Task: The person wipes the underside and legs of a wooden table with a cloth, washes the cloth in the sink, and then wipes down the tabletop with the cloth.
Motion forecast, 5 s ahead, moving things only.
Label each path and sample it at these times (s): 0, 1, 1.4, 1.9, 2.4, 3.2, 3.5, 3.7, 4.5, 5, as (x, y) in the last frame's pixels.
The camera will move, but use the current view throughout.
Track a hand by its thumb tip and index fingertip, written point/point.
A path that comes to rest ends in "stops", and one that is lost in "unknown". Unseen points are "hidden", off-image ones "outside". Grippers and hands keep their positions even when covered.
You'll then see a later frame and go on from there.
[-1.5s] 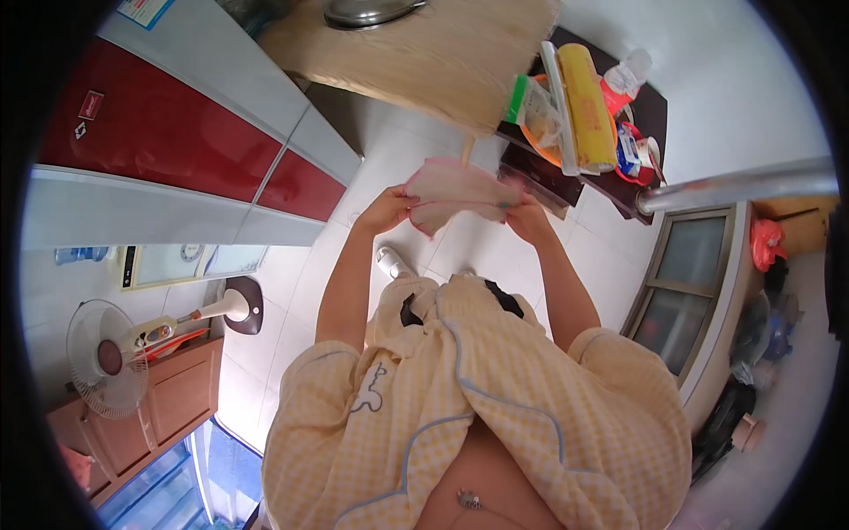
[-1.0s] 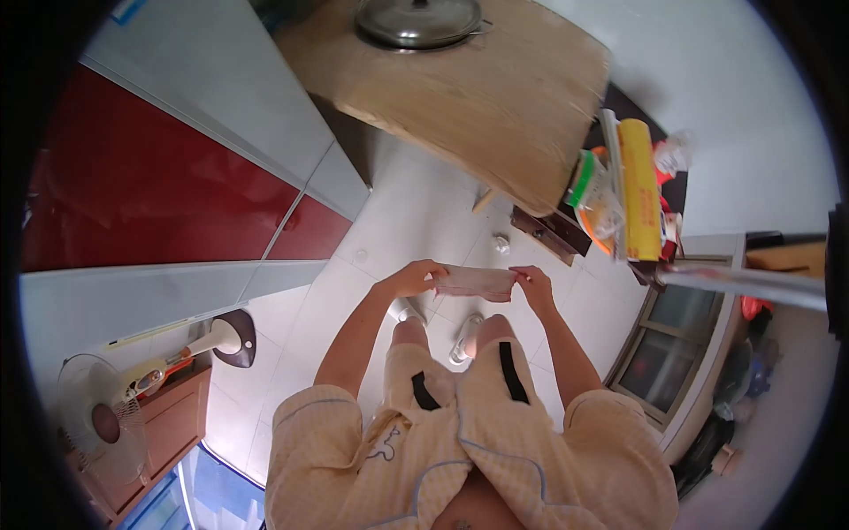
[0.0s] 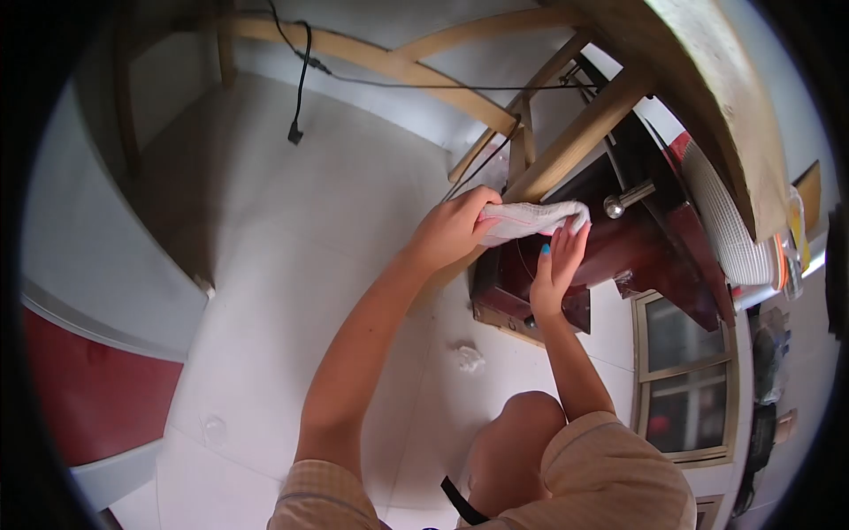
white cloth with pink trim: (531, 220) (557, 147) (516, 203) (565, 135) (510, 191) (601, 98) (576, 126) (530, 175) (590, 123) (489, 221)
left hand: (495, 220)/(491, 204) (504, 173)/(505, 174) (502, 175)/(493, 174) (496, 145)/(494, 153) (479, 160)/(478, 167) (498, 150)/(491, 155) (479, 163)/(481, 163) (466, 174)/(470, 174) (488, 204)/(483, 202) (453, 235)/(446, 238)
right hand: (545, 247)/(587, 223) (549, 147)/(608, 141) (505, 197)/(566, 189) (600, 92)/(645, 96) (530, 166)/(584, 155) (582, 86)/(595, 82) (555, 119)/(568, 122) (500, 175)/(517, 166) (587, 107)/(597, 103) (465, 250)/(469, 232)

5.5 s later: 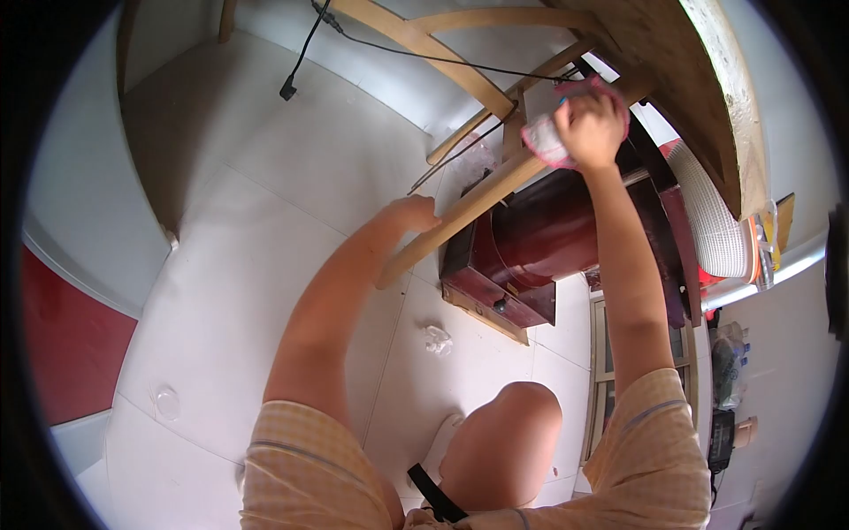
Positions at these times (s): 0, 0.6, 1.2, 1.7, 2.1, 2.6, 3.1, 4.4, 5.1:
white cloth with pink trim: (564, 127) (461, 208) (559, 137) (476, 196) (432, 236) (466, 222) (452, 215) (531, 217) (530, 157)
left hand: (436, 221)/(427, 210) (406, 218)/(416, 217) (427, 221)/(433, 219) (412, 226)/(422, 223) (426, 228)/(443, 206) (453, 210)/(464, 198) (470, 182)/(475, 174) (471, 216)/(448, 205) (439, 214)/(431, 207)
right hand: (566, 103)/(573, 104) (436, 228)/(441, 227) (561, 118)/(568, 124) (454, 210)/(461, 207) (442, 210)/(435, 222) (480, 200)/(460, 187) (480, 210)/(457, 189) (553, 223)/(546, 205) (518, 155)/(577, 151)

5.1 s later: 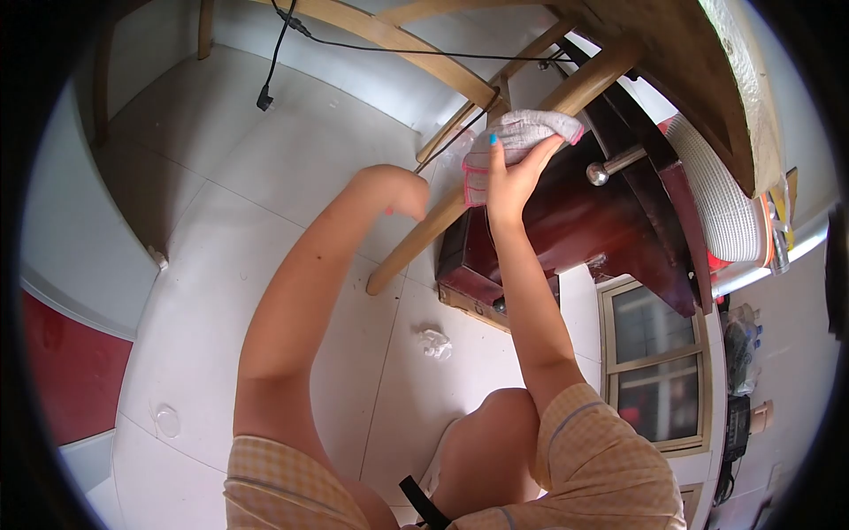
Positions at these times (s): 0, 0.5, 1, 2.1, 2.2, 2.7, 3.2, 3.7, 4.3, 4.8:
white cloth with pink trim: (511, 143) (540, 111) (499, 149) (446, 202) (425, 220) (432, 223) (462, 192) (447, 206) (388, 265) (467, 187)
left hand: (418, 214)/(412, 207) (418, 219)/(408, 207) (390, 226)/(383, 225) (404, 233)/(383, 222) (396, 240)/(380, 229) (420, 241)/(411, 239) (484, 202)/(462, 163) (465, 202)/(453, 189) (403, 270)/(387, 249) (497, 183)/(480, 153)
right hand: (498, 142)/(562, 132) (555, 86)/(584, 70) (504, 133)/(542, 125) (448, 194)/(486, 175) (430, 215)/(466, 197) (431, 215)/(448, 193) (506, 185)/(484, 167) (496, 189)/(458, 173) (410, 245)/(393, 244) (516, 169)/(488, 155)

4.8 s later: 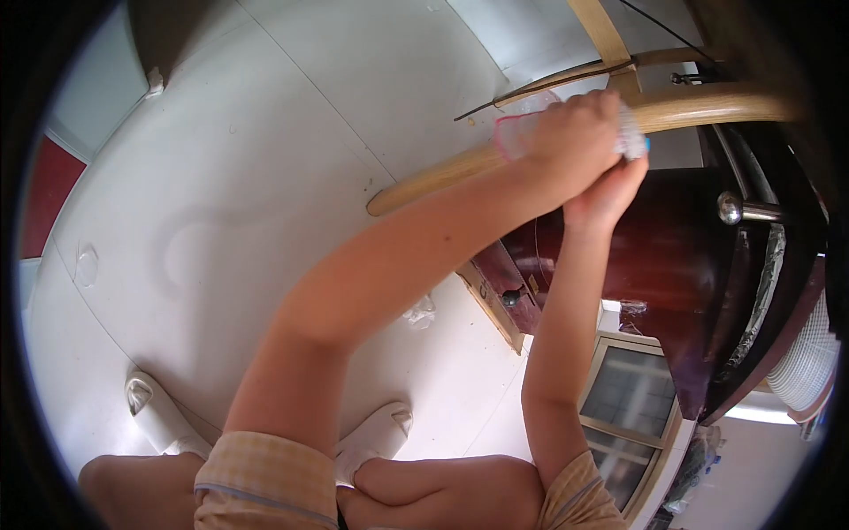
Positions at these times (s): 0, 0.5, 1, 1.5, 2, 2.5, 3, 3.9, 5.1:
white cloth with pink trim: (564, 130) (528, 138) (432, 182) (428, 186) (587, 127) (480, 161) (392, 206) (438, 157) (598, 56)
left hand: (605, 146)/(603, 98) (569, 161)/(567, 108) (451, 196)/(448, 153) (446, 200)/(437, 159) (642, 136)/(648, 89) (507, 169)/(510, 129) (398, 222)/(381, 182) (426, 236)/(432, 212) (536, 151)/(522, 119)
right hand: (640, 142)/(610, 107) (571, 149)/(545, 112) (468, 184)/(450, 161) (465, 189)/(451, 175) (667, 181)/(640, 120) (520, 175)/(497, 145) (430, 211)/(420, 207) (537, 151)/(502, 117) (595, 35)/(615, 18)

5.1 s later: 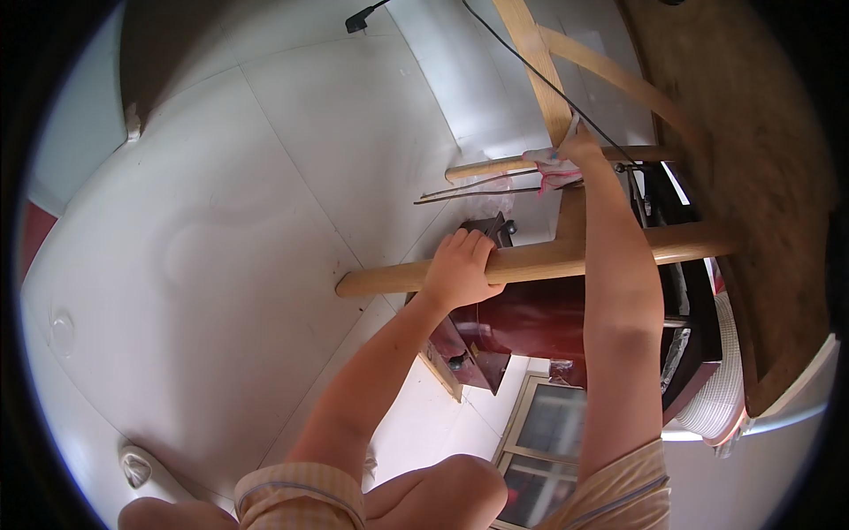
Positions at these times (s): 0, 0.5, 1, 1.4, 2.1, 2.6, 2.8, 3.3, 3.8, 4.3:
white cloth with pink trim: (556, 163) (557, 163) (543, 108) (540, 112) (548, 153) (521, 85) (527, 97) (557, 165) (539, 133) (518, 92)
right hand: (559, 144)/(580, 126) (542, 130)/(569, 114) (533, 77)/(542, 59) (526, 85)/(542, 61) (541, 126)/(558, 111) (515, 49)/(549, 59) (520, 69)/(552, 63) (554, 166)/(568, 158) (536, 113)/(568, 103) (521, 60)/(551, 67)

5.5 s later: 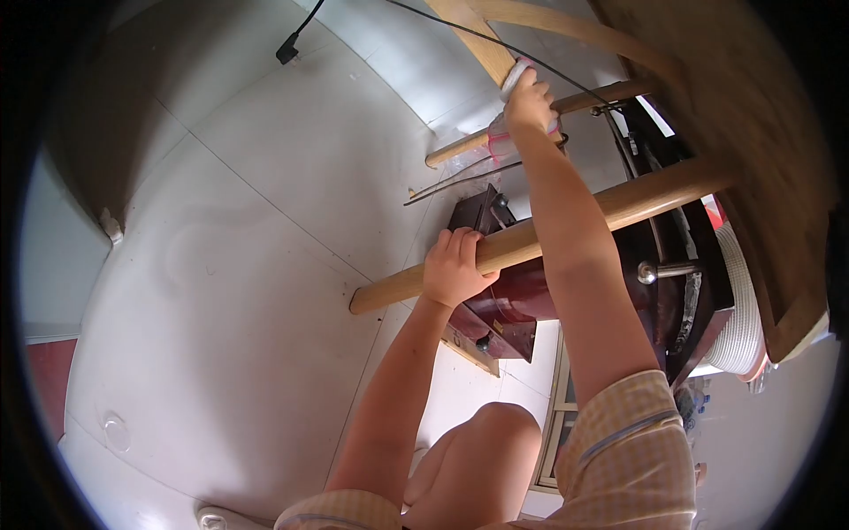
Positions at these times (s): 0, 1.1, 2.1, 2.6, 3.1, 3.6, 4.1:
white cloth with pink trim: (513, 113) (434, 251) (418, 280) (459, 254) (458, 244) (503, 249) (639, 211)
left hand: (489, 258)/(479, 240) (365, 287)/(387, 244) (422, 254)/(426, 210) (426, 227)/(446, 189) (452, 232)/(462, 195) (512, 254)/(511, 243) (671, 207)/(667, 192)
right hand: (518, 94)/(528, 79) (513, 191)/(450, 170) (539, 220)/(535, 180) (635, 198)/(622, 186) (657, 192)/(651, 157) (691, 131)/(658, 124) (718, 140)/(679, 143)

